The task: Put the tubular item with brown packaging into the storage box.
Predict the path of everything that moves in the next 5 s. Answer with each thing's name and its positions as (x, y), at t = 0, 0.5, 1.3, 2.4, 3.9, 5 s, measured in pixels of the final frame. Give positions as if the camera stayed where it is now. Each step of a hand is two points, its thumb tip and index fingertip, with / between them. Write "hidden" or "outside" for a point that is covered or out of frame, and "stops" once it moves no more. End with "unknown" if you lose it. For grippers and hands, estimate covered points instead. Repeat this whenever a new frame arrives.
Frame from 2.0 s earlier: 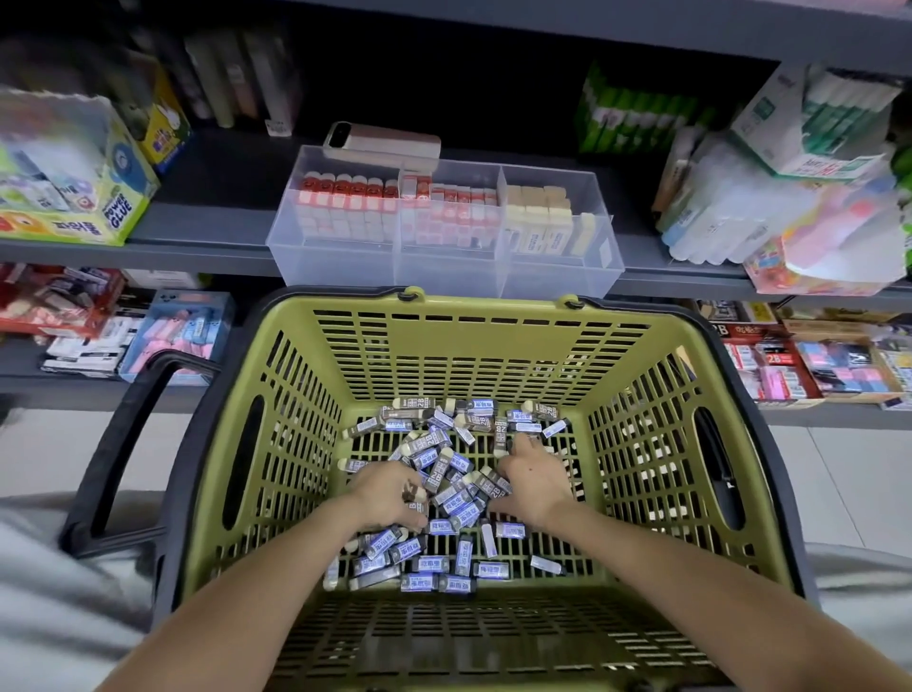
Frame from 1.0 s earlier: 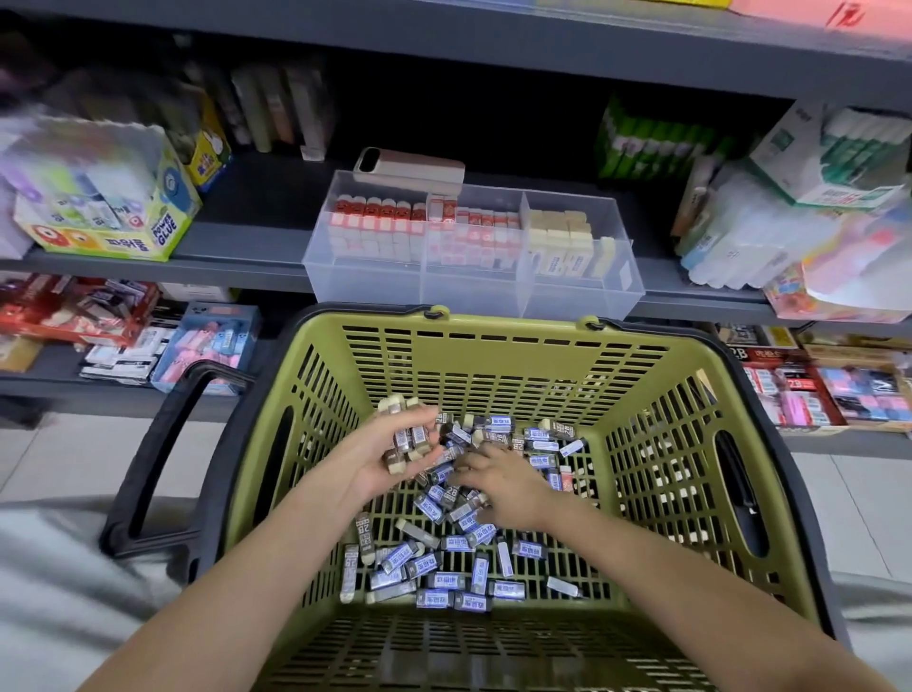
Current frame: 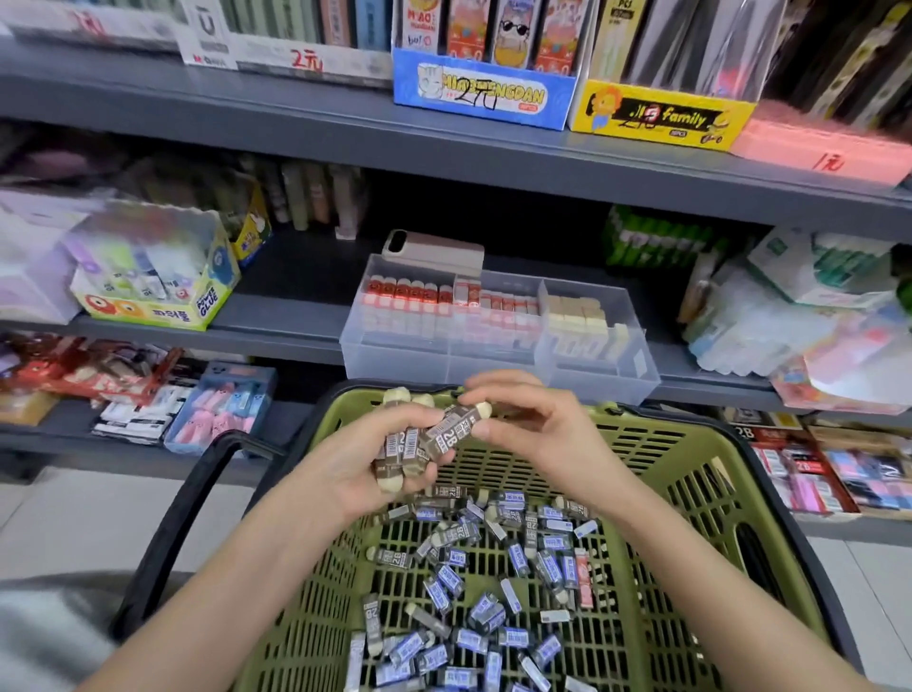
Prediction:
brown 2B lead tube: (456, 425) (430, 318) (369, 350) stops
brown 2B lead tube: hidden (368, 320) (343, 288) (389, 348) (380, 350) (380, 350)
bunch of brown lead tubes: (406, 445) (311, 364) (319, 339) (308, 329) (302, 329) (313, 336)
left hand: (446, 425)/(449, 427) (348, 334)/(336, 326) (331, 304)/(321, 309) (312, 291)/(308, 299) (306, 285)/(307, 303) (285, 285)/(326, 285)
right hand: (472, 431)/(457, 401) (445, 328)/(438, 306) (379, 342)/(371, 342) (382, 341)/(383, 335) (403, 341)/(415, 350) (318, 314)/(331, 316)

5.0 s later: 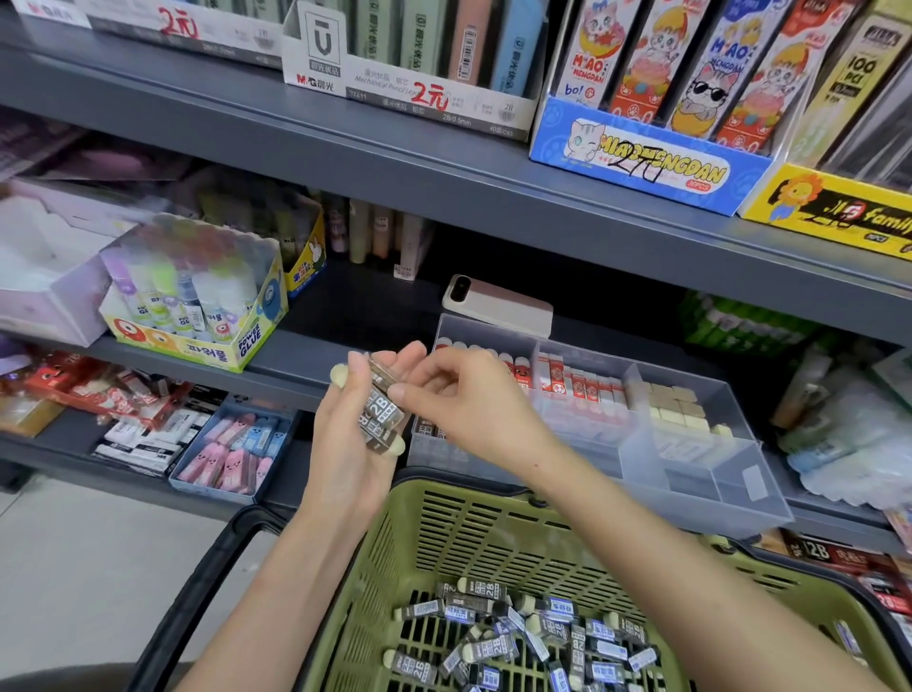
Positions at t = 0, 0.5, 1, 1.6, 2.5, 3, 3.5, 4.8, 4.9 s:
brown 2B lead tube: (385, 380) (469, 359) (482, 433) stops
brown 2B lead tube: hidden hidden hidden (390, 398) (500, 425) (514, 445) stops
brown 2B lead tube: hidden hidden hidden hidden (484, 366) (504, 408) (536, 396) (499, 439) (497, 439)
brown 2B lead tube: hidden hidden hidden hidden hidden hidden (513, 396) (415, 401) (424, 399)
left hand: (355, 353)/(397, 352) (376, 354)/(398, 361) (372, 358)/(391, 368) (356, 340)/(402, 352) (511, 397)/(495, 390) (522, 430)/(514, 417) (569, 437)/(585, 409) (415, 385)/(440, 349) (431, 382)/(440, 349)
right hand: (387, 389)/(400, 393) (472, 365)/(472, 358) (483, 427)/(470, 417) (403, 409)/(410, 396) (596, 430)/(597, 432) (587, 440)/(578, 443) (546, 387)/(539, 389) (489, 415)/(493, 416) (493, 414)/(495, 424)

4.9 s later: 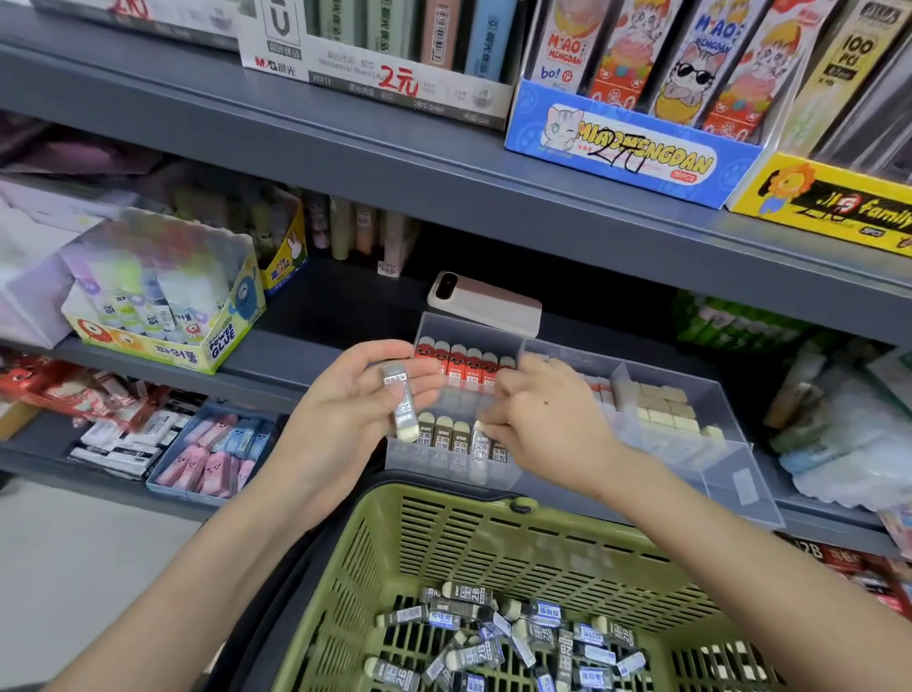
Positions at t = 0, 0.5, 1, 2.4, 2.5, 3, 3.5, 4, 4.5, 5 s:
brown 2B lead tube: (400, 402) (431, 392) (448, 361) (409, 429) stops
bunch of brown lead tubes: hidden hidden hidden hidden hidden (427, 586) (392, 618) (435, 662) (404, 658) (413, 667)
left hand: (407, 385)/(417, 350) (430, 386)/(428, 349) (411, 376)/(400, 355) (423, 596)/(439, 569) (439, 602)/(456, 571) (411, 547)/(434, 540) (421, 572)/(427, 567) (462, 602)/(458, 589) (467, 624)/(456, 591) (485, 590)/(461, 592)
right hand: (475, 416)/(478, 427) (447, 404)/(447, 421) (470, 355)/(466, 351) (499, 665)/(465, 624) (485, 660)/(471, 623) (458, 629)/(471, 599) (467, 633)/(489, 658) (464, 642)/(451, 644) outside/(438, 672) (466, 624)/(466, 641)

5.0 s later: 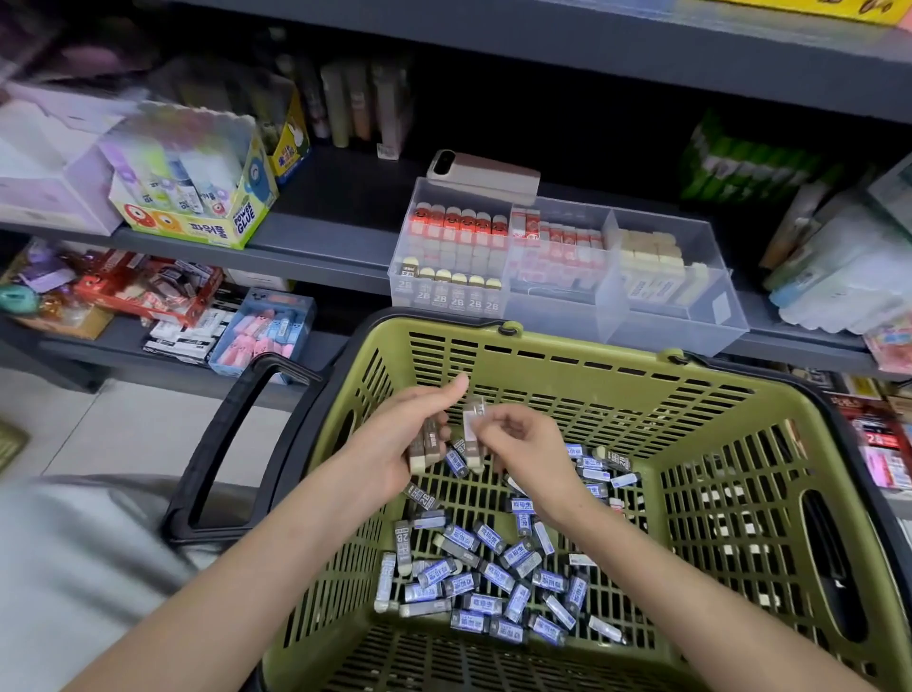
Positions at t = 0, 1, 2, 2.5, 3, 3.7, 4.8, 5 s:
bunch of brown lead tubes: (425, 444) (420, 432) (402, 389) (376, 353) (349, 276) (371, 282) (352, 282) (354, 281)
brown 2B lead tube: hidden (417, 493) (416, 491) (476, 385) (411, 276) hidden (411, 275) (411, 275)
brown 2B lead tube: hidden hidden hidden hidden hidden (391, 257) (427, 277) (427, 277)
left hand: (477, 384)/(463, 400) (460, 383)/(448, 384) (423, 334)/(425, 335) (389, 296)/(402, 297) (335, 201)/(366, 224) (364, 207)/(388, 229) (331, 210)/(361, 228) (333, 211)/(364, 229)
right hand: (468, 423)/(469, 434) (454, 432)/(457, 436) (408, 487)/(427, 488) (480, 372)/(474, 351) (424, 260)/(440, 275) (375, 250)/(391, 262) (446, 267)/(442, 268) (446, 267)/(443, 269)

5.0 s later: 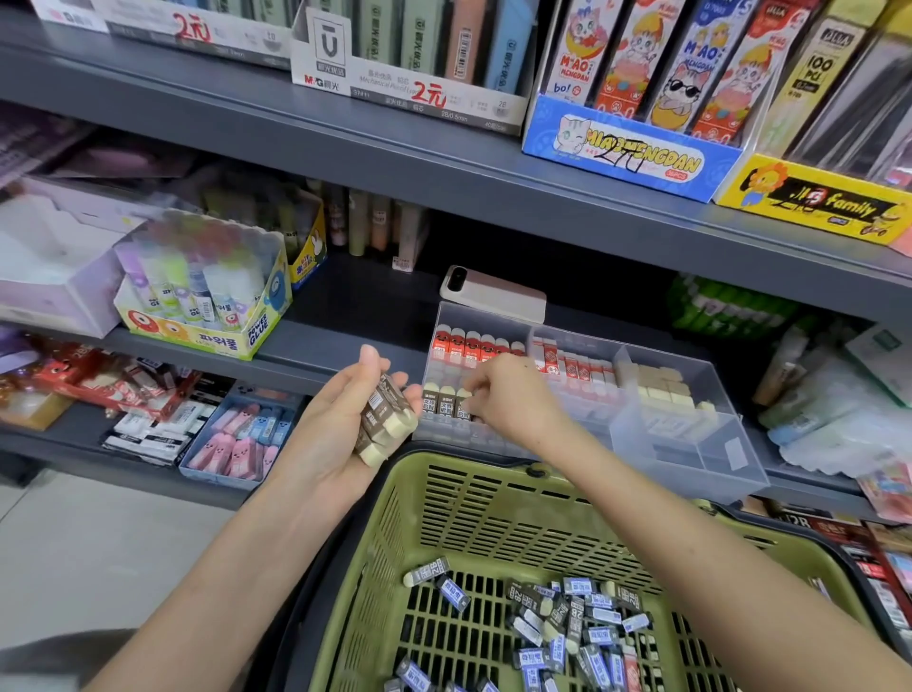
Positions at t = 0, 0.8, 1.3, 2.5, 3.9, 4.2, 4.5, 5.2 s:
bunch of brown lead tubes: (383, 421) (384, 416) (393, 417) (383, 423) (423, 434) (432, 433) (399, 438) (403, 432)
brown 2B lead tube: hidden (503, 404) (480, 408) stops
brown 2B lead tube: hidden hidden hidden hidden hidden (460, 416) (538, 374) (515, 416)
left hand: (372, 352)/(395, 364) (368, 347)/(397, 358) (402, 378)/(411, 361) (394, 370)/(408, 358) (438, 397)/(432, 337) (461, 394)/(446, 327) (421, 395)/(428, 366) (427, 397)/(435, 369)
right hand: (466, 396)/(461, 395) (511, 377)/(506, 377) (489, 394)/(469, 375) (500, 387)/(494, 386) (439, 390)/(426, 361) (445, 420)/(451, 389) (526, 360)/(528, 339) (501, 383)/(494, 382)

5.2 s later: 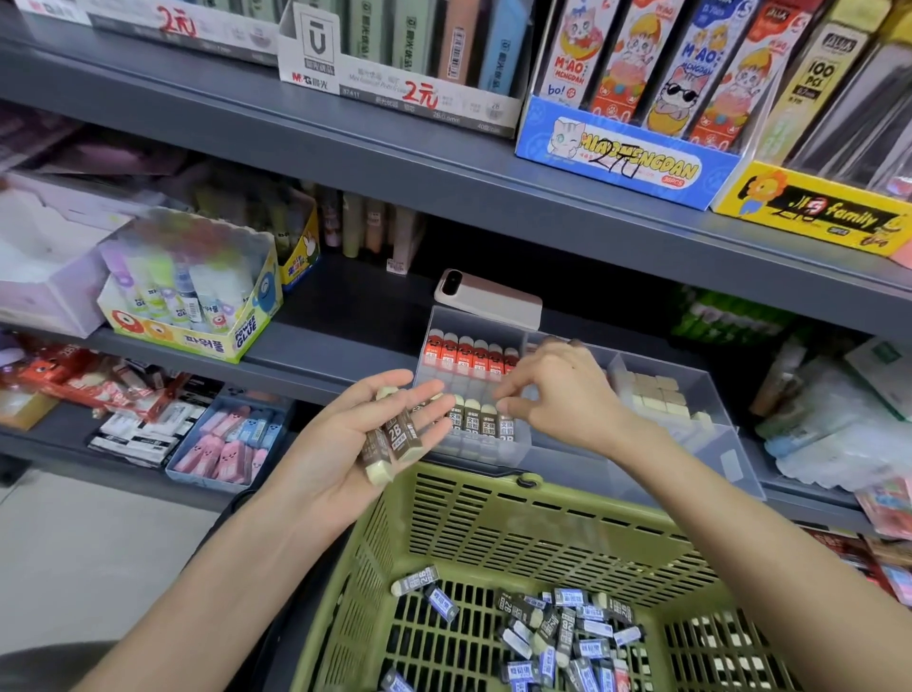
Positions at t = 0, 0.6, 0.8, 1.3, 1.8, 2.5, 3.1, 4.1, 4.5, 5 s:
brown 2B lead tube: (400, 427) (409, 424) (427, 421) (435, 391) (419, 405) stops
brown 2B lead tube: hidden hidden hidden (335, 415) (366, 390) (453, 405) (436, 401) stops
brown 2B lead tube: (413, 581) (413, 581) (413, 581) (413, 581) (413, 581) (413, 581) (413, 581) (476, 572) (500, 602) (499, 642)
brown 2B lead tube: hidden hidden hidden hidden hidden hidden hidden hidden (540, 642) (559, 631)
left hand: (414, 404)/(424, 375) (415, 396)/(433, 374) (425, 388)/(436, 375) (343, 355)/(351, 368) (354, 367)/(362, 338) (422, 408)/(418, 360) (404, 441)/(408, 399) (494, 575)/(498, 553) (517, 625)/(518, 596) (523, 618)/(528, 617)
right hand: (493, 389)/(485, 388) (484, 385)/(488, 402) (409, 437)/(428, 443) (429, 396)/(446, 413) (427, 381)/(443, 404) (458, 384)/(461, 388) (488, 438)/(480, 441) (482, 638)/(475, 619) (531, 652)/(525, 619) (578, 627)/(571, 613)

